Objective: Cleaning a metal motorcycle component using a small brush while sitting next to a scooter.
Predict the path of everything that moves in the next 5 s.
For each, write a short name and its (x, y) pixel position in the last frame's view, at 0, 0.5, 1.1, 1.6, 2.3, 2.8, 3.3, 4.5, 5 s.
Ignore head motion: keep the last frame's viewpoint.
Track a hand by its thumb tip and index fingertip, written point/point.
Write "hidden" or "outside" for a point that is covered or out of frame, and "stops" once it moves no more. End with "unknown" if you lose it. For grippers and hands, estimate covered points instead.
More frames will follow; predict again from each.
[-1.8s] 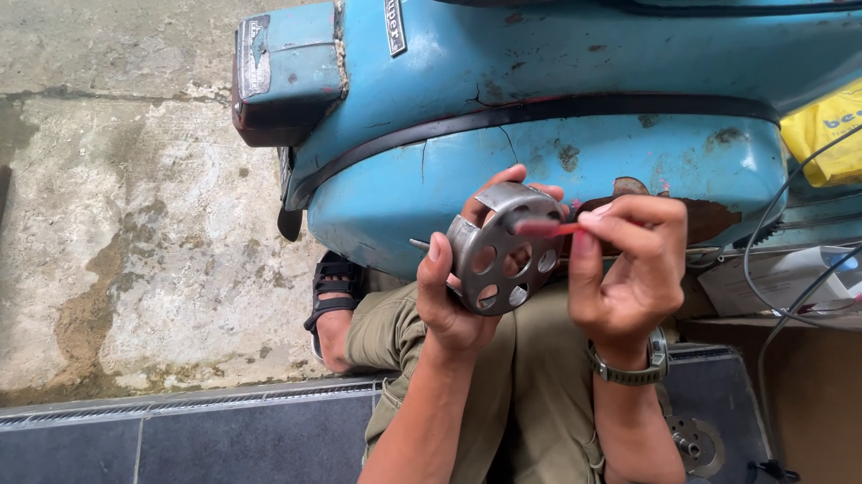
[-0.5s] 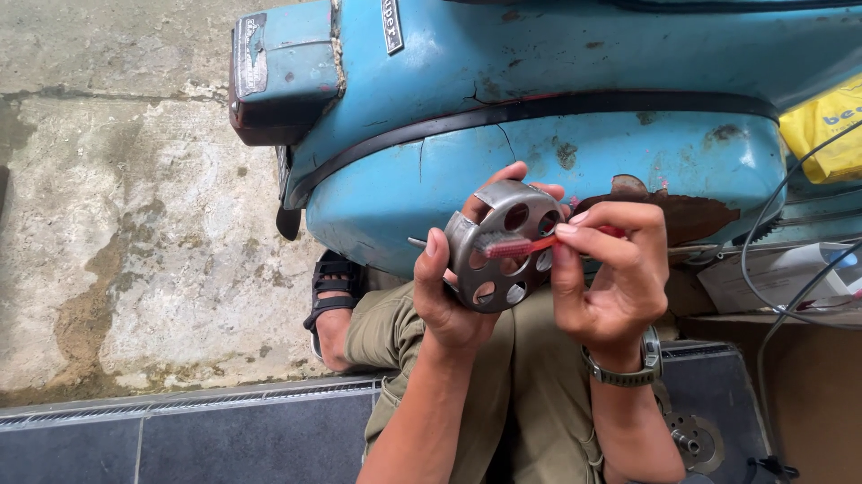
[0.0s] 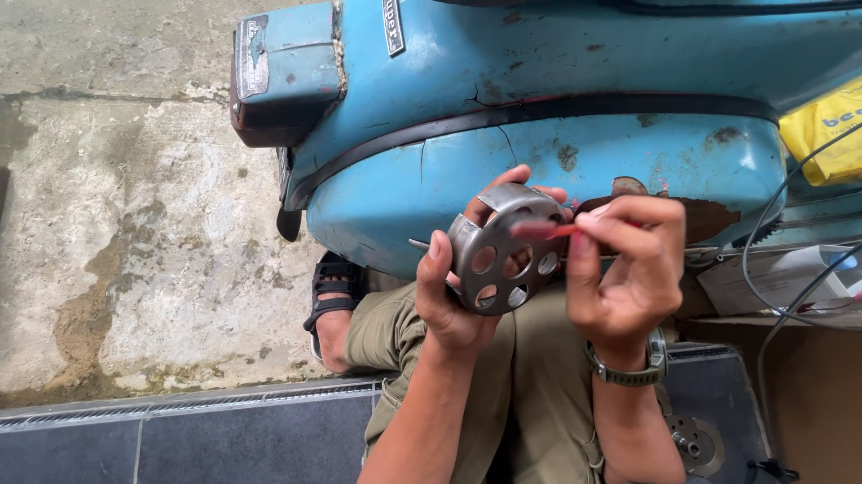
red toothbrush: (568, 230) (569, 226) (567, 229) (544, 245) (569, 228) (555, 238) (564, 232) (555, 238) (554, 237)
right hand: (578, 231)/(585, 218) (577, 229)/(586, 219) (576, 232)/(583, 220) (558, 242)/(563, 231) (578, 229)/(584, 218) (566, 239)/(574, 227) (572, 234)/(579, 222) (566, 236)/(575, 226) (566, 236)/(572, 227)

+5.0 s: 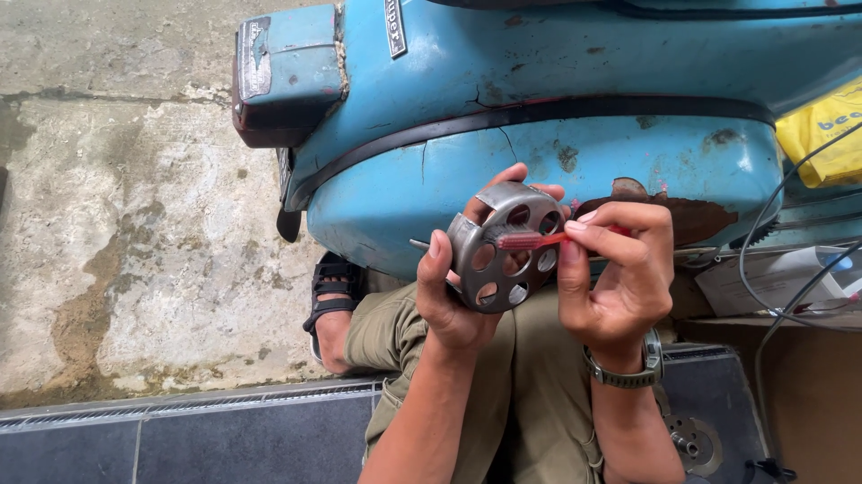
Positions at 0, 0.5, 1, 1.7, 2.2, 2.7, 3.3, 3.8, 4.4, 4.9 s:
red toothbrush: (555, 238) (557, 235) (564, 231) (564, 231) (570, 228) (563, 230) (569, 228) (559, 231) (567, 228) (568, 227)

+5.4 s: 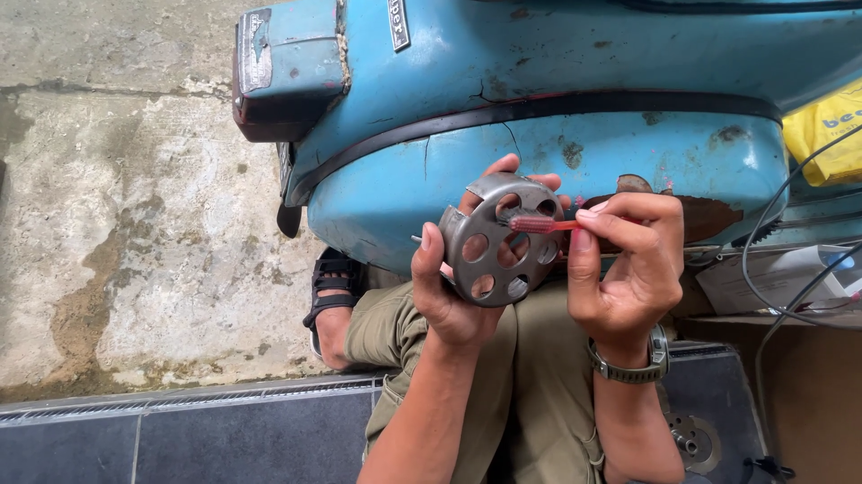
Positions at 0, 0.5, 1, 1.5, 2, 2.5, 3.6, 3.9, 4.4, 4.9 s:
red toothbrush: (568, 226) (563, 229) (559, 230) (553, 236) (550, 239) (553, 237) (550, 238) (551, 237) (551, 234) (555, 231)

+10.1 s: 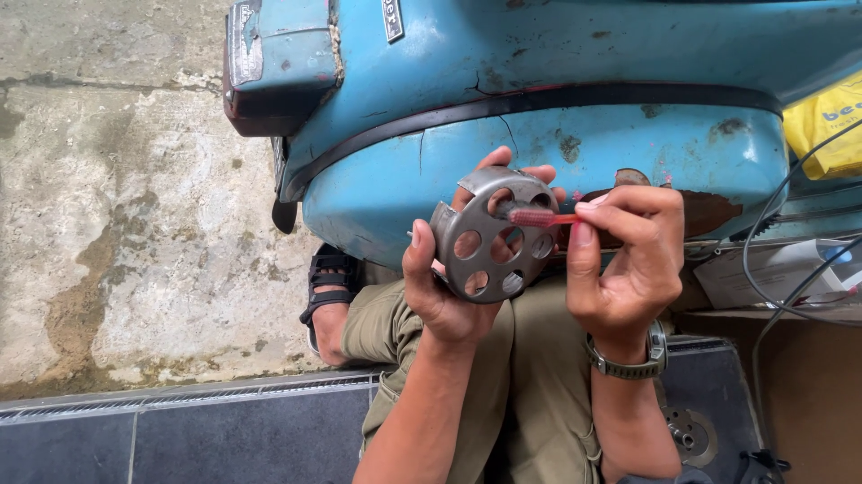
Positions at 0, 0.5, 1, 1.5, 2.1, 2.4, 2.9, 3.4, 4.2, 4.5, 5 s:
red toothbrush: (570, 219) (570, 220) (569, 222) (572, 219) (566, 222) (554, 230) (568, 222) (579, 215) (573, 217) (576, 217) (567, 222)

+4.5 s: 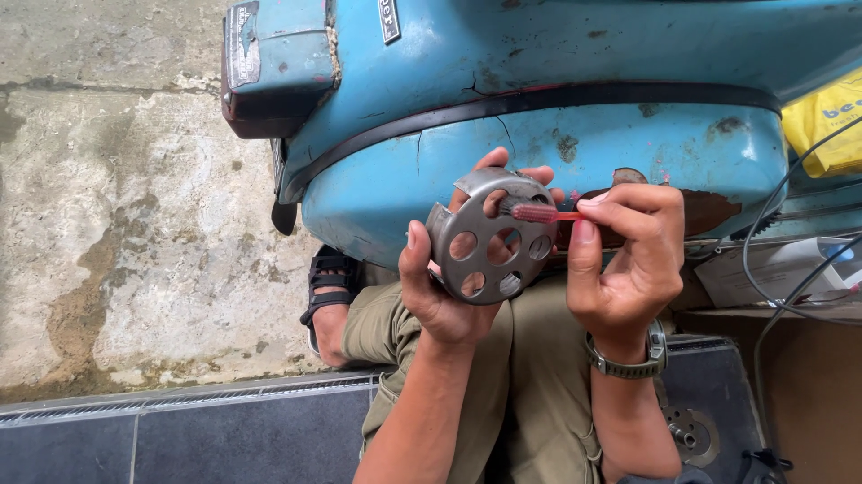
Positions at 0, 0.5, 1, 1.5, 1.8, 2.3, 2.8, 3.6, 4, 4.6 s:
red toothbrush: (572, 216) (564, 221) (549, 232) (564, 220) (567, 217) (555, 226) (562, 220) (553, 228) (565, 219) (555, 223)
left hand: (416, 226)/(498, 152) (415, 226)/(499, 152) (411, 226)/(494, 152) (409, 226)/(490, 149) (406, 223)/(488, 149) (404, 224)/(486, 150) stops
right hand: (581, 222)/(587, 208) (577, 225)/(581, 208) (565, 231)/(568, 217) (574, 225)/(580, 208) (577, 223)/(581, 207) (569, 227)/(573, 213) (572, 226)/(578, 209) (564, 230)/(570, 216) (574, 224)/(580, 207) (566, 227)/(570, 213)

